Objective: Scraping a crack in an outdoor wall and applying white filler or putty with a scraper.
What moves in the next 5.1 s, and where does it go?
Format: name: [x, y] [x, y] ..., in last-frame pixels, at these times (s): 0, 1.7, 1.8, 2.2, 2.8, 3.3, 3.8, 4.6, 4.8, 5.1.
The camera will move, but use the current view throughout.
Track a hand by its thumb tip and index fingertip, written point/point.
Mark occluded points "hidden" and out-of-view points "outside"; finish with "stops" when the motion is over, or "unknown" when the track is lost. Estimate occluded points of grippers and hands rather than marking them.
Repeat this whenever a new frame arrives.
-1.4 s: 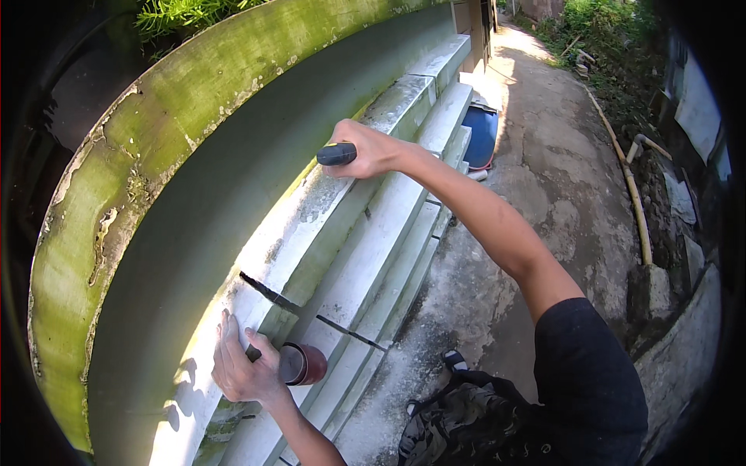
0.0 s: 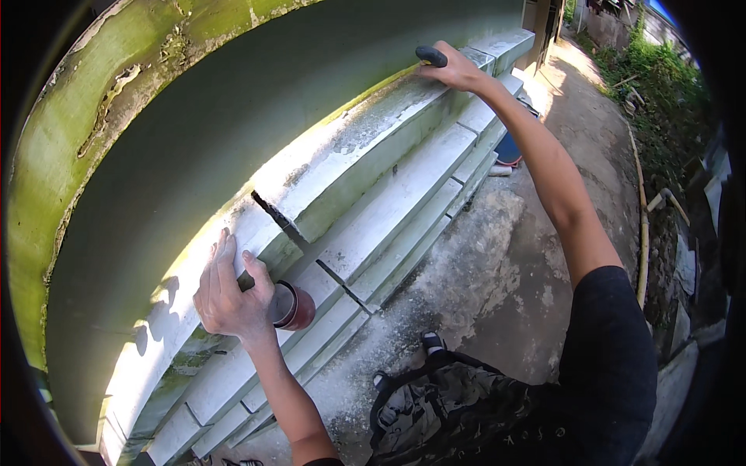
scraper with black and yellow handle: [436, 59] [319, 92] [308, 113] [321, 121] [288, 128] [281, 163] [304, 171] [454, 130] [454, 104] [454, 122]
left hand: [236, 255]/[229, 240] [255, 244]/[240, 238] [256, 243]/[241, 238] [260, 238]/[243, 234] [261, 237]/[245, 240] [254, 245]/[238, 239] [240, 254]/[233, 237] [241, 259]/[232, 244] [240, 262]/[231, 247] [241, 264]/[230, 250]
right hand: [413, 74]/[429, 71] [255, 107]/[305, 125] [257, 114]/[306, 133] [281, 129]/[322, 135] [234, 128]/[288, 144] [251, 183]/[268, 175] [281, 185]/[285, 175] [460, 128]/[449, 135] [493, 112]/[460, 109] [467, 127]/[464, 110]

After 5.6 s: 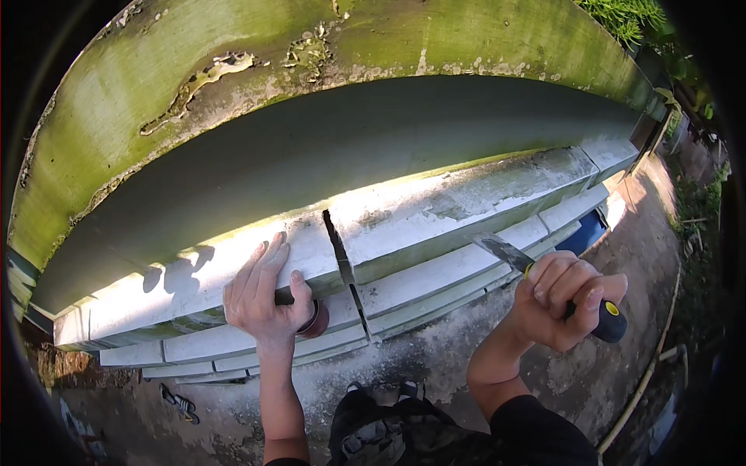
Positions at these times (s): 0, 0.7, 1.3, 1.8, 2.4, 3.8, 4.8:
scraper with black and yellow handle: [550, 284] [486, 249] [421, 262] [412, 246] [457, 250] [514, 247] [532, 251]
left hand: [290, 270]/[285, 250] [304, 286]/[296, 258] [306, 287]/[299, 259] [300, 281]/[295, 256] [296, 279]/[292, 259] [292, 277]/[290, 258] [287, 274]/[290, 257]
right hand: [593, 298]/[585, 294] [485, 223]/[497, 249] [415, 246]/[432, 279] [387, 215]/[412, 251] [422, 221]/[447, 253] [531, 220]/[534, 254] [539, 211]/[544, 249]

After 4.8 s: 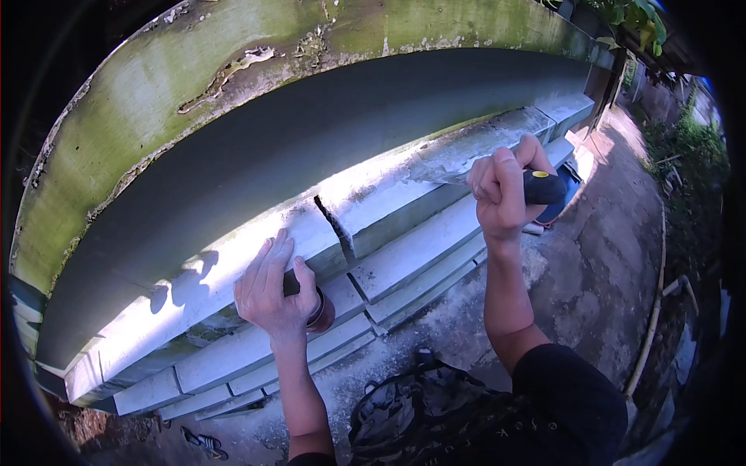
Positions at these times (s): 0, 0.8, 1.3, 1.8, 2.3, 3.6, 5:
scraper with black and yellow handle: [504, 183] [505, 179] [509, 173] [527, 176] [527, 175] [530, 170] [546, 174]
left hand: [290, 261]/[291, 245] [292, 262]/[291, 245] [289, 262]/[288, 246] [290, 262]/[290, 247] [292, 263]/[289, 248] [287, 265]/[285, 250] [280, 268]/[277, 259]
right hand: [500, 148]/[513, 180] [499, 143]/[511, 177] [505, 141]/[517, 174] [527, 141]/[536, 174] [534, 143]/[543, 174] [539, 140]/[547, 167] [569, 158]/[571, 175]

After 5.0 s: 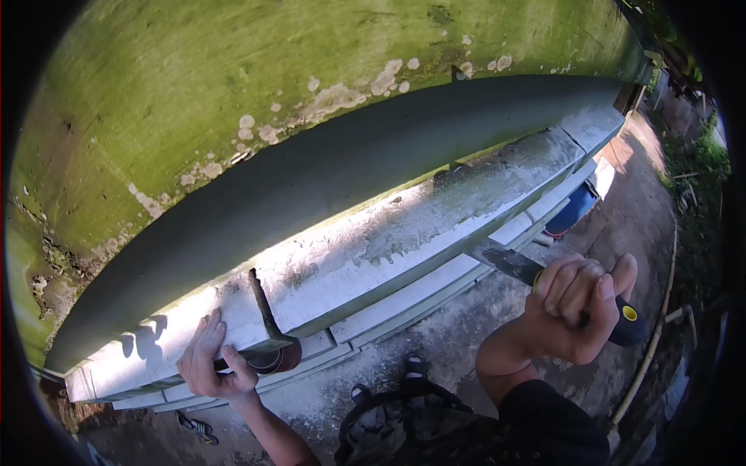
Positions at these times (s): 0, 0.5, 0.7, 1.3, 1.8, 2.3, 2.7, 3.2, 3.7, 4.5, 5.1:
scraper with black and yellow handle: [559, 289] [526, 271] [518, 279] [493, 301] [492, 301] [467, 334] [465, 330] [463, 309] [459, 330] [456, 321] [421, 326]
right hand: [601, 281]/[595, 290] [552, 251]/[558, 268] [539, 255]/[546, 273] [527, 290]/[533, 303] [517, 272]/[522, 293] [494, 333]/[504, 340] [494, 333]/[505, 336] [462, 289]/[488, 308] [470, 318]/[485, 331] [466, 316]/[483, 324] [424, 326]/[452, 346]

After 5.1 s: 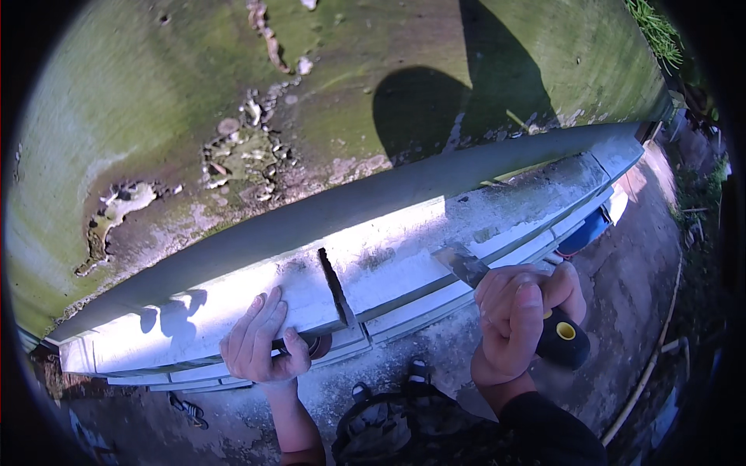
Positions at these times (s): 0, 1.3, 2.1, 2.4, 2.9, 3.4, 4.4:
scraper with black and yellow handle: [516, 303] [508, 303] [488, 320] [485, 326] [477, 308] [472, 339] [467, 340]
left hand: [285, 322]/[283, 305] [291, 324]/[291, 307] [288, 326]/[286, 309] [288, 325]/[286, 306] [292, 321]/[292, 304] [298, 322]/[297, 305] [313, 317]/[307, 301]
right hand: [525, 301]/[536, 322] [514, 280]/[516, 305] [464, 293]/[487, 322] [477, 310]/[493, 333] [469, 285]/[491, 277] [458, 325]/[474, 342] [466, 313]/[473, 345]

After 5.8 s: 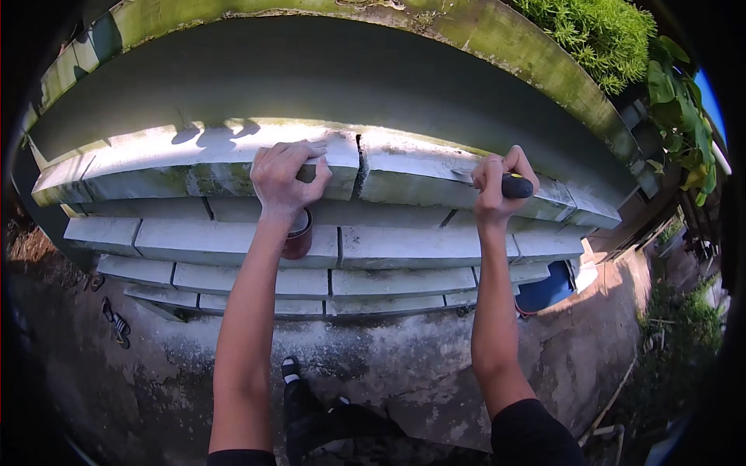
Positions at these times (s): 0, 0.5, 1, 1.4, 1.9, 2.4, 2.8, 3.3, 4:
scraper with black and yellow handle: [494, 182] [490, 198] [489, 178] [487, 176] [488, 206] [485, 174] [486, 177] [483, 193] [487, 176]
right hand: [491, 155]/[500, 182] [486, 176]/[492, 201] [482, 153]/[490, 178] [481, 155]/[491, 182] [486, 180]/[492, 210] [484, 150]/[491, 176] [488, 156]/[494, 184] [473, 169]/[485, 194] [483, 155]/[495, 182]

